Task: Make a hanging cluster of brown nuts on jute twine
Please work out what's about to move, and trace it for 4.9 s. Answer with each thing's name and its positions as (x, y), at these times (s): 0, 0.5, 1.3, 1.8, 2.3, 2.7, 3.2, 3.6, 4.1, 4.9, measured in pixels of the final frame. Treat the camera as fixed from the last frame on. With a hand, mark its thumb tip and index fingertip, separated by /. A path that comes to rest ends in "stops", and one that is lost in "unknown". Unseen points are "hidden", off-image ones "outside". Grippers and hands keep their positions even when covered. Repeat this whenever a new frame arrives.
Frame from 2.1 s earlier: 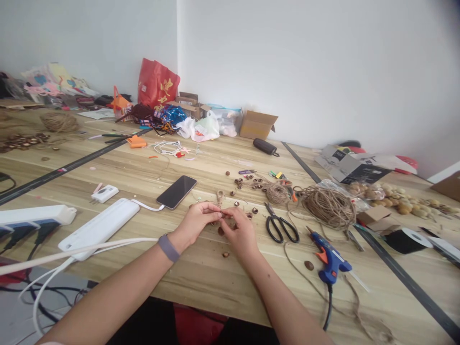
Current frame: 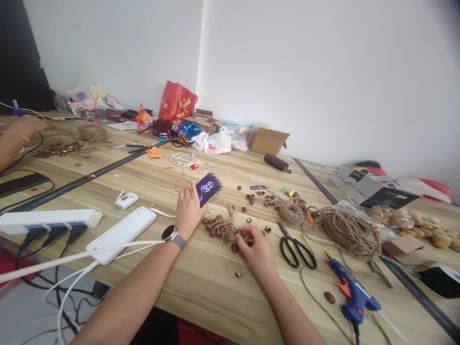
smartphone: (206, 190) (205, 191) (182, 206) (190, 205) stops
small brown nut shell: (244, 238) (245, 236) (246, 236) (240, 228) stops
left hand: (204, 203)/(194, 181) (204, 204)/(193, 181) (205, 207)/(199, 196) (239, 230)/(245, 225) (240, 233)/(243, 228) (240, 232)/(243, 226) (244, 229)/(245, 223) stops
right hand: (238, 235)/(239, 232) (239, 234)/(240, 232) (239, 233)/(240, 231) (240, 230)/(239, 225) (241, 232)/(240, 227) (241, 231)/(240, 226) (242, 231)/(242, 224) (241, 231)/(237, 224) (239, 232)/(239, 228) (238, 232)/(234, 223)

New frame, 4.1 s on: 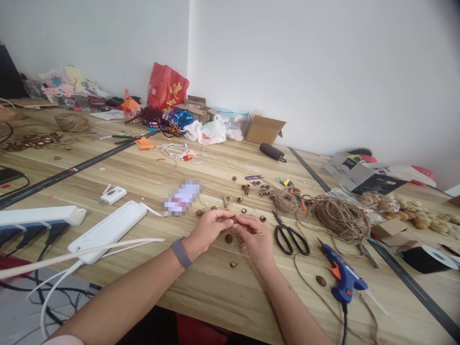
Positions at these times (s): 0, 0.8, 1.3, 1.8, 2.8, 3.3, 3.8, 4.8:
blue hot glue gun: (344, 272) (344, 272) (344, 272) (344, 272) (358, 268) (271, 215) (259, 221) (260, 222)
small brown nut shell: (234, 219) (232, 219) (233, 219) (232, 218) (229, 213) (226, 206) stops
left hand: (237, 222)/(238, 216) (238, 220)/(238, 216) (238, 222)/(236, 217) (236, 220)/(234, 214) (230, 215)/(232, 209) (226, 210)/(227, 202) stops
right hand: (234, 223)/(234, 219) (232, 223)/(228, 215) (233, 223)/(230, 216) (234, 222)/(229, 215) (340, 262)/(343, 277) (264, 219)/(261, 218) (249, 224)/(248, 225) (248, 225)/(247, 226)

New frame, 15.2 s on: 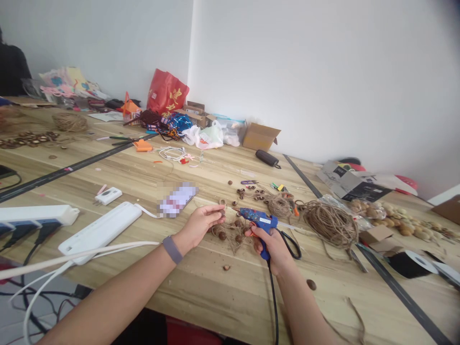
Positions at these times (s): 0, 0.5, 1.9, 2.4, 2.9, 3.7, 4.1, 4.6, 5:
blue hot glue gun: (261, 223) (261, 224) (260, 225) (260, 224) (258, 224) (284, 224) (334, 258) (337, 271) (333, 270)
small brown nut shell: (221, 213) (221, 213) (219, 209) (217, 212) (210, 209) (206, 206) (205, 206) stops
left hand: (225, 215)/(225, 208) (224, 216)/(224, 208) (221, 216)/(219, 204) (217, 215)/(223, 212) (214, 210)/(217, 207) (212, 208)/(213, 205) (210, 201)/(212, 207) (205, 206)/(210, 200) (206, 208)/(210, 199)
right hand: (250, 225)/(249, 229) (251, 225)/(250, 228) (248, 227)/(248, 229) (247, 227)/(247, 229) (249, 227)/(247, 228) (275, 223)/(281, 230) (313, 251)/(329, 259) (321, 262)/(330, 266) (326, 259)/(344, 274)

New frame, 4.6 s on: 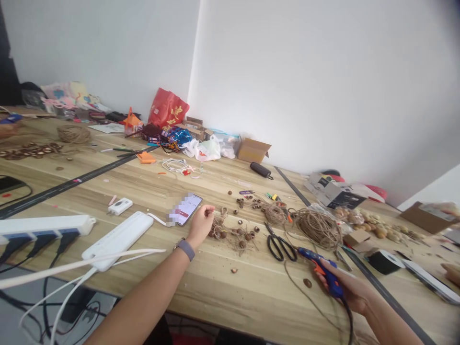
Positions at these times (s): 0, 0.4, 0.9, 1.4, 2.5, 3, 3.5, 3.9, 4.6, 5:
jute twine cluster with brown nuts: (230, 232) (230, 232) (230, 232) (230, 232) (230, 232) (223, 229) stops
small brown nut shell: (209, 211) (208, 211) (220, 218) (224, 221) (223, 216) (222, 214) (223, 217) hidden hidden hidden
left hand: (210, 215)/(213, 209) (210, 216)/(213, 208) (221, 222)/(228, 214) (222, 223)/(231, 216) (224, 219)/(226, 213) (222, 216)/(224, 210) (224, 222)/(226, 213) (213, 215)/(220, 218) (210, 218)/(212, 225) (211, 220)/(215, 225)
right hand: (313, 262)/(320, 265) (317, 260)/(332, 272) (232, 225)/(227, 217) (238, 223)/(238, 232) (243, 220)/(242, 232) (228, 225)/(224, 228) (224, 233)/(223, 218) (233, 229)/(229, 229) (221, 237)/(222, 241) (222, 235)/(217, 238)

